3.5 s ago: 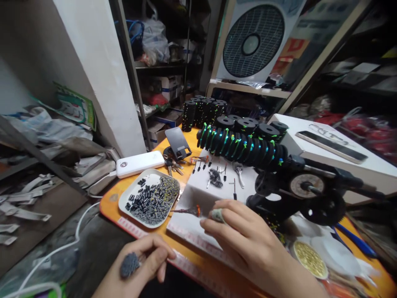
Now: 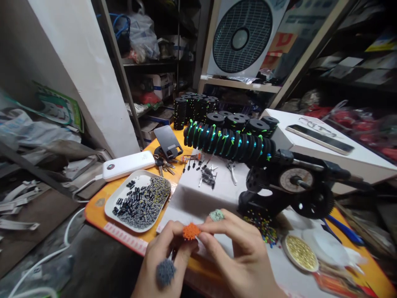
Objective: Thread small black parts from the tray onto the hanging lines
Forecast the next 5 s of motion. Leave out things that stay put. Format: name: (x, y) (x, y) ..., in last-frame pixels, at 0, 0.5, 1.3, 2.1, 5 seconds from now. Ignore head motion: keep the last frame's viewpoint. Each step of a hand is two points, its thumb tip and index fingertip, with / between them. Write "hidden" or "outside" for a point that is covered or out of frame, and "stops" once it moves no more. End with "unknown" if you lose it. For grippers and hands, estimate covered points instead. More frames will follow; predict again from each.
bunch of gray stopper beads: (165, 272) (137, 282) (152, 279) (180, 220) (148, 173)
bunch of pale green stopper beads: (216, 215) (217, 221) (216, 225) (228, 208) hidden
bunch of orange stopper beads: (190, 233) (166, 240) (177, 238) (187, 215) (187, 215)
left hand: (199, 235)/(196, 243) (173, 236)/(175, 246) (188, 234)/(186, 250) (187, 225)/(197, 227) (157, 177)/(156, 177)
right hand: (206, 230)/(197, 236) (207, 240)/(195, 240) (204, 245)/(196, 247) (211, 225)/(204, 231) unknown

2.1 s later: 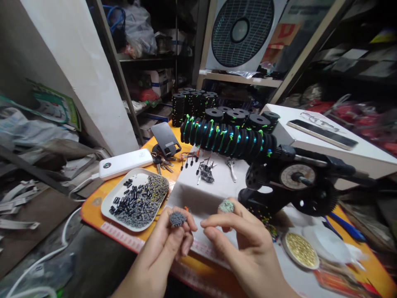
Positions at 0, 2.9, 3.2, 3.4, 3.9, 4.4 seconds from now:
bunch of gray stopper beads: (177, 219) (145, 172) (144, 187) (142, 195) (163, 226) (159, 230)
bunch of pale green stopper beads: (226, 207) hidden hidden (222, 219) (226, 217) (227, 220)
left hand: (183, 224)/(194, 226) (155, 176)/(153, 175) (156, 188)/(155, 193) (165, 200)/(162, 206) (198, 229)/(190, 227) (200, 239)/(185, 247)

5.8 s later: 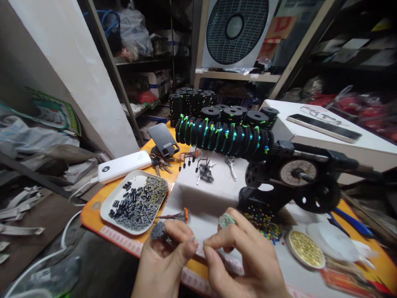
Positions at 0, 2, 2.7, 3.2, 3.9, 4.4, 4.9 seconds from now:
bunch of gray stopper beads: (158, 231) (141, 229) (184, 234) (158, 227) (166, 231) (164, 212) (154, 223)
bunch of pale green stopper beads: (226, 221) (206, 234) (213, 209) (213, 215) (211, 221) (220, 209) (221, 207)
left hand: (197, 238)/(185, 254) (173, 222)/(173, 221) (194, 232)/(193, 244) (169, 229)/(176, 245) (180, 231)/(184, 235) (172, 215)/(178, 208) (182, 218)/(178, 225)
right hand: (213, 242)/(209, 254) (195, 244)/(186, 252) (199, 231)/(194, 241) (199, 232)/(187, 235) (195, 243)/(185, 243) (214, 233)/(212, 241) (201, 226)/(197, 233)

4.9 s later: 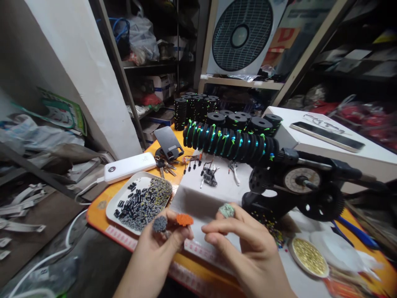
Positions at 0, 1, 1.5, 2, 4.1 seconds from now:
bunch of gray stopper beads: (160, 224) (155, 248) (153, 253) (151, 258) hidden
bunch of pale green stopper beads: (226, 211) (225, 210) (222, 217) (220, 221) (223, 213)
bunch of orange stopper beads: (184, 220) (176, 232) (174, 231) (171, 230) (189, 213)
left hand: (187, 221)/(182, 227) (185, 235)/(187, 248) unknown
right hand: (208, 228)/(203, 235) (209, 228)/(204, 237) (204, 241)/(197, 243) (212, 240)/(202, 245) (211, 237)/(206, 247)

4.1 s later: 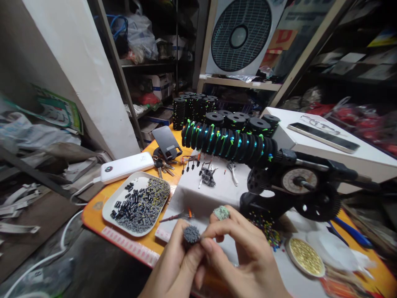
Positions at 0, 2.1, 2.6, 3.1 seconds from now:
bunch of gray stopper beads: hidden (142, 261) (163, 244) (176, 233)
bunch of pale green stopper beads: (221, 214) (223, 226) (206, 246) (223, 212)
right hand: (209, 239)/(205, 248) (216, 242)/(201, 243) (193, 263)/(183, 268) (219, 234)/(214, 243)

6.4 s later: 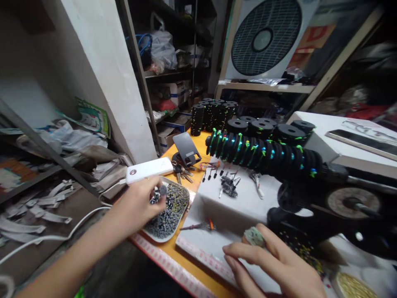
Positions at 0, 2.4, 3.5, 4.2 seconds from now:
bunch of gray stopper beads: (162, 190) (180, 271) (163, 258) (218, 247)
bunch of pale green stopper beads: hidden (249, 252) (231, 253) (248, 231)
left hand: (164, 198)/(164, 199) (220, 270)/(215, 276) (214, 238)/(202, 231) (235, 252)/(231, 266)

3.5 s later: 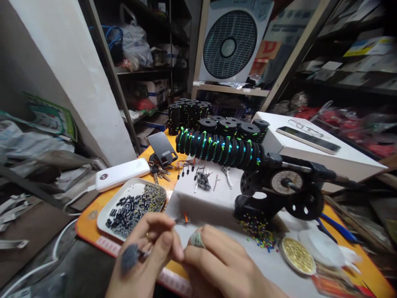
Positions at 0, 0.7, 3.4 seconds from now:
bunch of gray stopper beads: (130, 257) (186, 237) hidden
bunch of pale green stopper beads: (197, 239) (212, 218) hidden
left hand: (180, 229)/(172, 225) (200, 238)/(199, 251) unknown
right hand: (194, 257)/(184, 267) (198, 236)/(192, 242) (219, 174)/(219, 176)

